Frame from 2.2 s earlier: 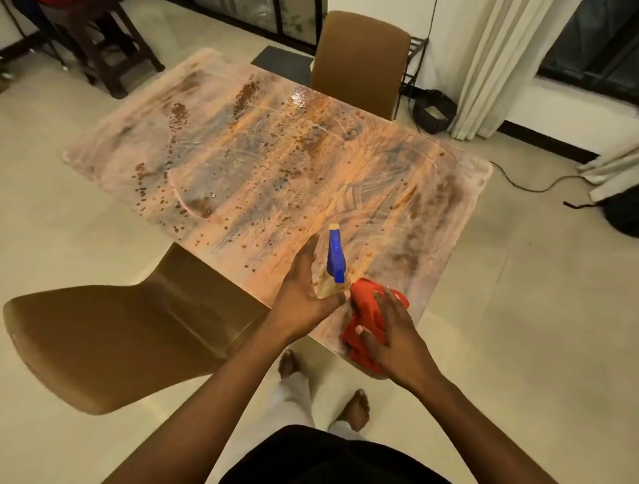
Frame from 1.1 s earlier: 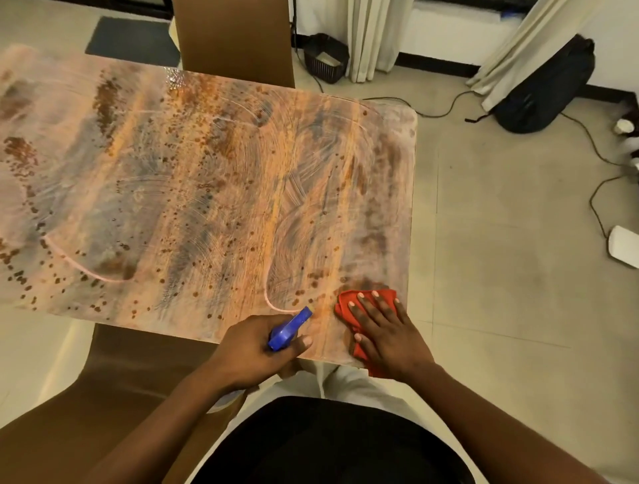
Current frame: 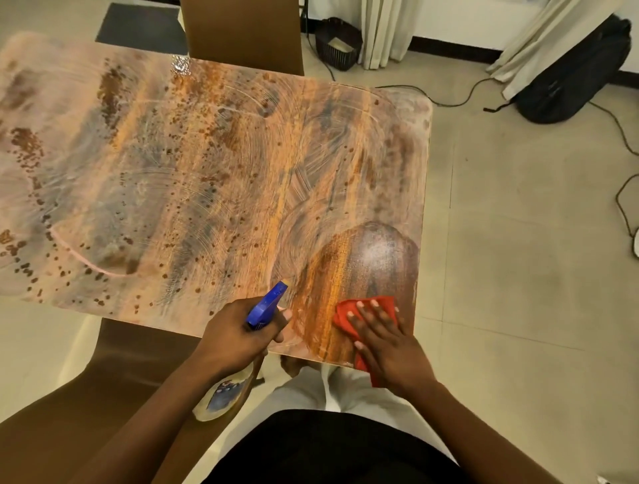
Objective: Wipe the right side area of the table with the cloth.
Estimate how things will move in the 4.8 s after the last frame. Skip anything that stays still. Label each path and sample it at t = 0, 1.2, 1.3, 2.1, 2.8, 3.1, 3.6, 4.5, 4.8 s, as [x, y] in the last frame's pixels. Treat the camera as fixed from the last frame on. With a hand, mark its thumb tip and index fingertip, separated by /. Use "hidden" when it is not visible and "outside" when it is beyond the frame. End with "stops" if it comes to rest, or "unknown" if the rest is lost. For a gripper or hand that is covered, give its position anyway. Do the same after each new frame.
clear spray bottle with blue nozzle: [232, 381] [214, 378] [218, 368] [265, 279] [262, 243] [252, 239] [255, 220] [266, 181] [267, 173]
red cloth: [367, 325] [357, 318] [381, 300] [323, 259] [398, 184] [347, 155] [321, 239] [361, 118] [311, 173]
left hand: [291, 307]/[280, 325] [264, 299]/[258, 321] [274, 287]/[265, 310] [307, 211]/[294, 233] [311, 183]/[299, 201] [293, 180]/[284, 197] [298, 161]/[284, 183] [304, 125]/[292, 145] [302, 119]/[293, 138]
right hand: [361, 344]/[354, 313] [353, 335]/[343, 306] [374, 310]/[368, 282] [287, 283]/[274, 267] [385, 182]/[391, 162] [331, 161]/[335, 140] [313, 255]/[303, 231] [345, 124]/[348, 104] [290, 192]/[283, 174]

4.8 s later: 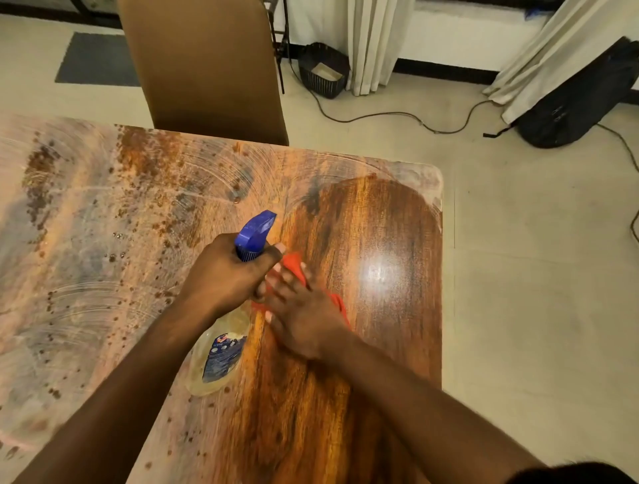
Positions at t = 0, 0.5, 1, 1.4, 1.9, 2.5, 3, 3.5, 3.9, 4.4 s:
clear spray bottle with blue nozzle: [230, 333] [237, 334] [198, 340] [176, 367] outside outside outside outside outside outside
red cloth: [297, 281] [410, 246] [341, 164] [244, 255] [335, 351] [299, 258] [239, 404] [383, 447] [299, 396] outside
left hand: [278, 244]/[267, 269] [287, 249]/[274, 268] [247, 251]/[239, 268] [223, 269]/[218, 289] [190, 366]/[189, 378] [157, 454]/[150, 471] outside outside outside outside
right hand: [269, 315]/[260, 285] [399, 246]/[402, 219] [321, 171]/[326, 143] [212, 304]/[210, 278] [329, 376]/[321, 339] [279, 268]/[280, 236] [223, 438]/[208, 400] [378, 462]/[362, 417] [281, 419]/[272, 375] outside

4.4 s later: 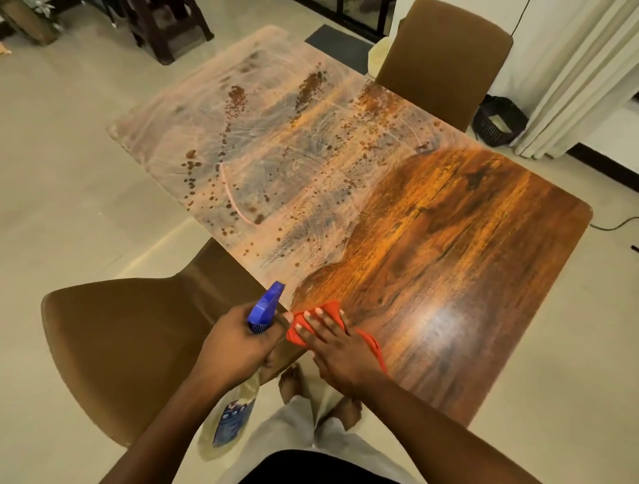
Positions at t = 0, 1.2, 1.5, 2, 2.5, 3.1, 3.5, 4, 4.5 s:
clear spray bottle with blue nozzle: [238, 399] [195, 341] [202, 332] [231, 294] [231, 293] [254, 269] [276, 252] [299, 219] [315, 204]
red cloth: [321, 327] [283, 269] [310, 306] [407, 247] [314, 208] [313, 285] [426, 254] [406, 172] [351, 219]
left hand: [287, 315]/[276, 334] [255, 270]/[244, 284] [258, 262]/[249, 272] [283, 238]/[271, 247] [273, 233]/[265, 241] [303, 214]/[287, 232] [325, 201]/[312, 217] [347, 170]/[337, 183] [365, 157]/[346, 173]
right hand: [314, 351]/[302, 321] [263, 286]/[260, 262] [301, 321]/[295, 294] [399, 238]/[409, 222] [300, 214]/[302, 192] [304, 303]/[292, 282] [417, 253]/[422, 233] [392, 168]/[399, 153] [326, 231]/[319, 218]

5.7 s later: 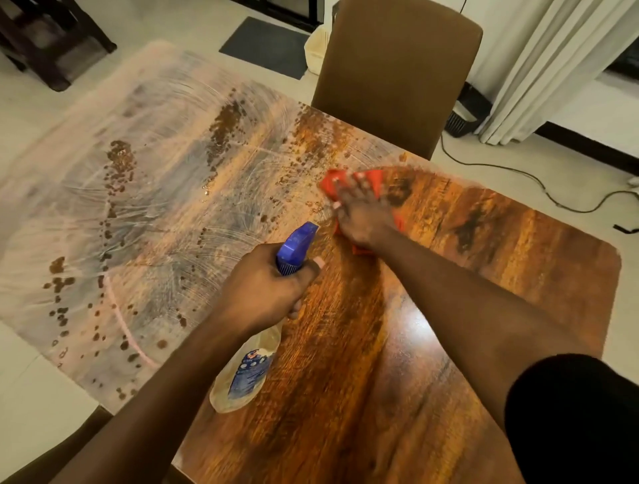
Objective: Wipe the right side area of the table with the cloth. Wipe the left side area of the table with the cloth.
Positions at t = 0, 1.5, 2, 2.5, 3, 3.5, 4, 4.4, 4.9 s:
clear spray bottle with blue nozzle: [256, 350] [253, 351] [168, 473] outside outside hidden hidden hidden outside
red cloth: [356, 198] [354, 171] [294, 314] outside outside outside outside outside outside
left hand: [317, 259]/[303, 279] [311, 256]/[297, 278] [241, 335]/[233, 360] outside outside unknown
right hand: [336, 205]/[339, 178] [336, 178]/[339, 153] [256, 347]/[250, 310] outside outside outside outside outside outside

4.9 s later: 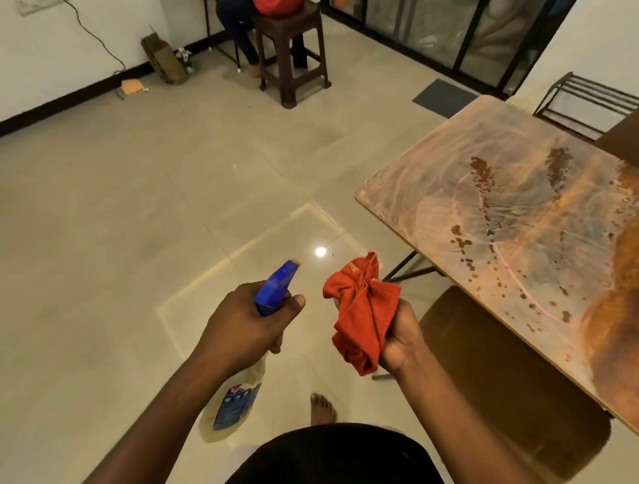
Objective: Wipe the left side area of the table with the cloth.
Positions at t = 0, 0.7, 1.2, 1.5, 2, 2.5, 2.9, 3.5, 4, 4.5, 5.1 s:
clear spray bottle with blue nozzle: [241, 384] [311, 186] [392, 182] [427, 176] [445, 175] [439, 173] [443, 172] [449, 175] [442, 169] [438, 150] [444, 141]
red cloth: [362, 311] [427, 247] [551, 285] [517, 255] [490, 266] outside [480, 227] [635, 368] [540, 255] [488, 246] [600, 253]
left hand: [299, 294]/[286, 314] [383, 172]/[362, 183] [456, 191]/[432, 192] [488, 190]/[472, 189] [503, 194]/[486, 192] [497, 191]/[480, 189] [499, 187]/[484, 185] [509, 189]/[486, 189] [500, 183]/[480, 182] [495, 162]/[478, 162] [500, 152]/[483, 153]
right hand: [360, 290]/[346, 275] [451, 237]/[437, 223] [586, 273]/[598, 277] [501, 243]/[519, 239] [474, 271]/[489, 255] [615, 330]/outside [461, 218]/[470, 212] [611, 354]/[638, 364] [519, 245]/[546, 242] [475, 254]/[483, 241] [575, 241]/[607, 246]

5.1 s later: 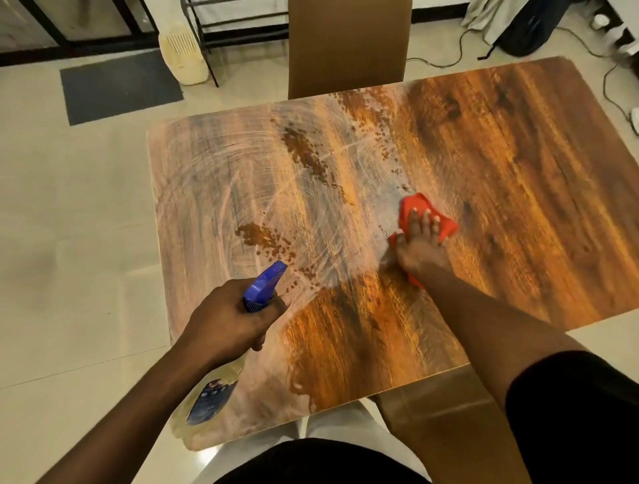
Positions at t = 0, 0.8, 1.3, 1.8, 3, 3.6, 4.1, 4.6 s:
clear spray bottle with blue nozzle: [217, 380] [264, 342] [266, 341] [270, 320] [265, 300] [265, 300] [270, 288] [272, 263]
red cloth: [422, 227] [403, 285] [357, 254] [405, 275] [346, 239] [406, 180] [310, 273] [445, 155]
left hand: [284, 294]/[269, 313] [317, 260]/[303, 282] [317, 260]/[304, 282] [318, 242]/[306, 261] [305, 219]/[294, 238] [307, 223]/[295, 244] [309, 211]/[298, 235] [306, 191]/[296, 212]
right hand: [399, 233]/[417, 210] [400, 307]/[398, 277] [341, 271]/[346, 242] [402, 297]/[399, 268] [346, 259]/[339, 232] [388, 189]/[403, 165] [313, 300]/[296, 276] [429, 157]/[444, 140]

